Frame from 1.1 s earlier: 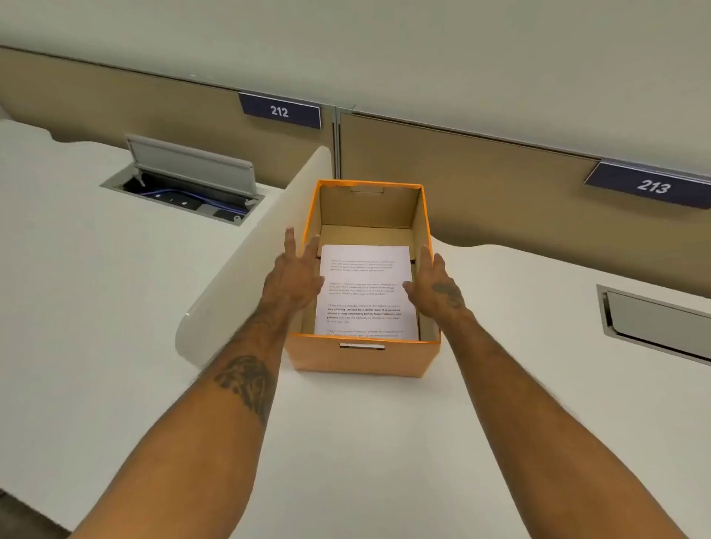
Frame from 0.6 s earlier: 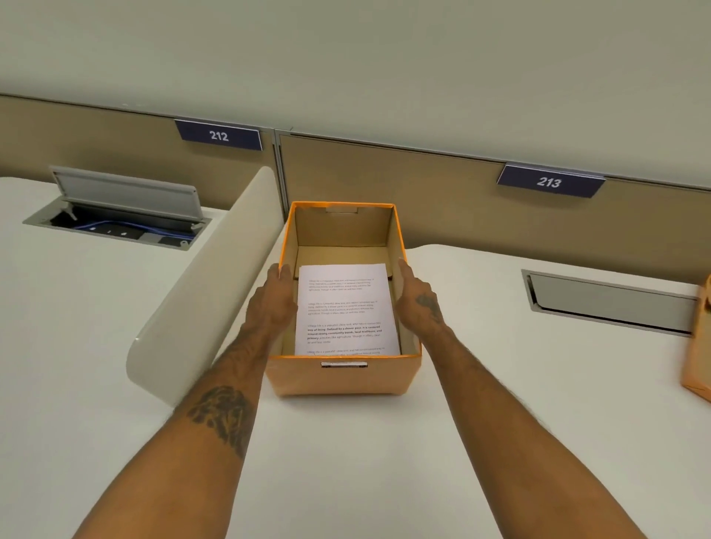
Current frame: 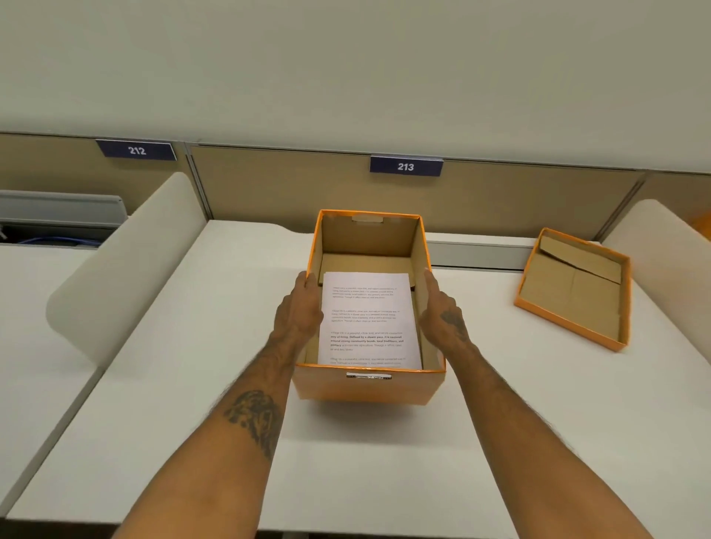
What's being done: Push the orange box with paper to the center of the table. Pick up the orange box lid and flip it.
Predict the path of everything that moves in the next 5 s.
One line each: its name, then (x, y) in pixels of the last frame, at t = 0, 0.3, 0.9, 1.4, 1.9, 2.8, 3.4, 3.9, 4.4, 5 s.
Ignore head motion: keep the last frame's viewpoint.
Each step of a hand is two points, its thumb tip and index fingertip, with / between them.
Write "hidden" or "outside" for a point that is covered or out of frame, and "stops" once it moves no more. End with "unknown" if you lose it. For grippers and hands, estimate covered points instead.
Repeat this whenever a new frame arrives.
orange box with paper: (369, 309) (418, 346) (425, 343) (450, 395) stops
orange box lid: (575, 287) (575, 287) (575, 287) (575, 287) (575, 287) (550, 299) (547, 285) (525, 227) (453, 186) (401, 232)
left hand: (312, 306)/(310, 277) (341, 329)/(339, 299) (357, 340)/(350, 308) (451, 300)/(439, 260) (545, 288)/(532, 255) (536, 282)/(529, 270) (520, 272)/(523, 263) (480, 244)/(483, 227) (552, 132)/(514, 157) (392, 174)/(390, 164)
right hand: (425, 310)/(431, 270) (451, 336)/(461, 295) (455, 341)/(469, 305) (514, 318)/(538, 295) (601, 314)/(621, 299) (610, 309)/(619, 296) (638, 297)/(645, 283) (621, 241)/(612, 234) (503, 185)/(513, 180) (476, 229)/(495, 217)

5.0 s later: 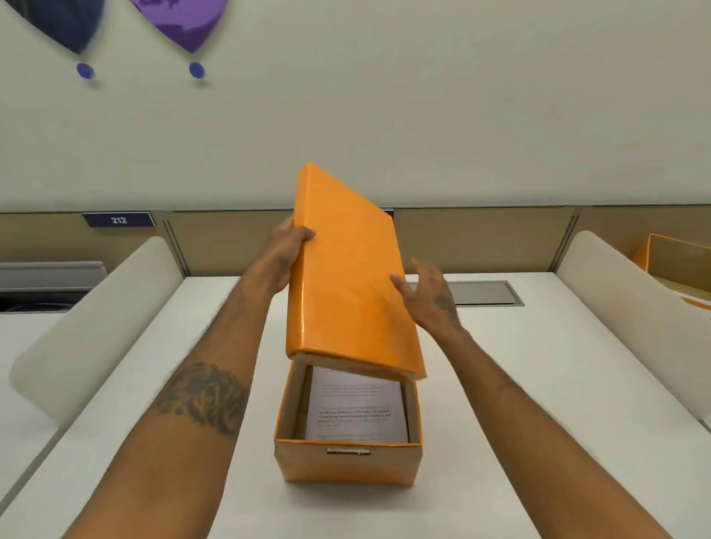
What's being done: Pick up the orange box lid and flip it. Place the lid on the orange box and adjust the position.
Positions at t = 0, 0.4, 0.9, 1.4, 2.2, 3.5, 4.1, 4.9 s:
orange box with paper: (350, 422) (350, 422) (350, 422) (350, 422) (350, 422) (327, 456) (319, 477) (81, 367)
orange box lid: (350, 278) (354, 312) (352, 348) (352, 358) (351, 365) (349, 375) (342, 370) (197, 315)
left hand: (312, 231)/(315, 222) (300, 272)/(305, 271) (303, 314)/(301, 315) (302, 327)/(302, 327) (302, 339)/(301, 337) (301, 347)/(292, 354) (304, 369)/(282, 361) (157, 315)/(145, 304)
right hand: (392, 272)/(415, 260) (404, 302)/(411, 296) (395, 334)/(406, 328) (395, 342)/(407, 335) (397, 350)/(405, 343) (397, 359)/(412, 350) (394, 363)/(404, 361) (244, 306)/(266, 307)

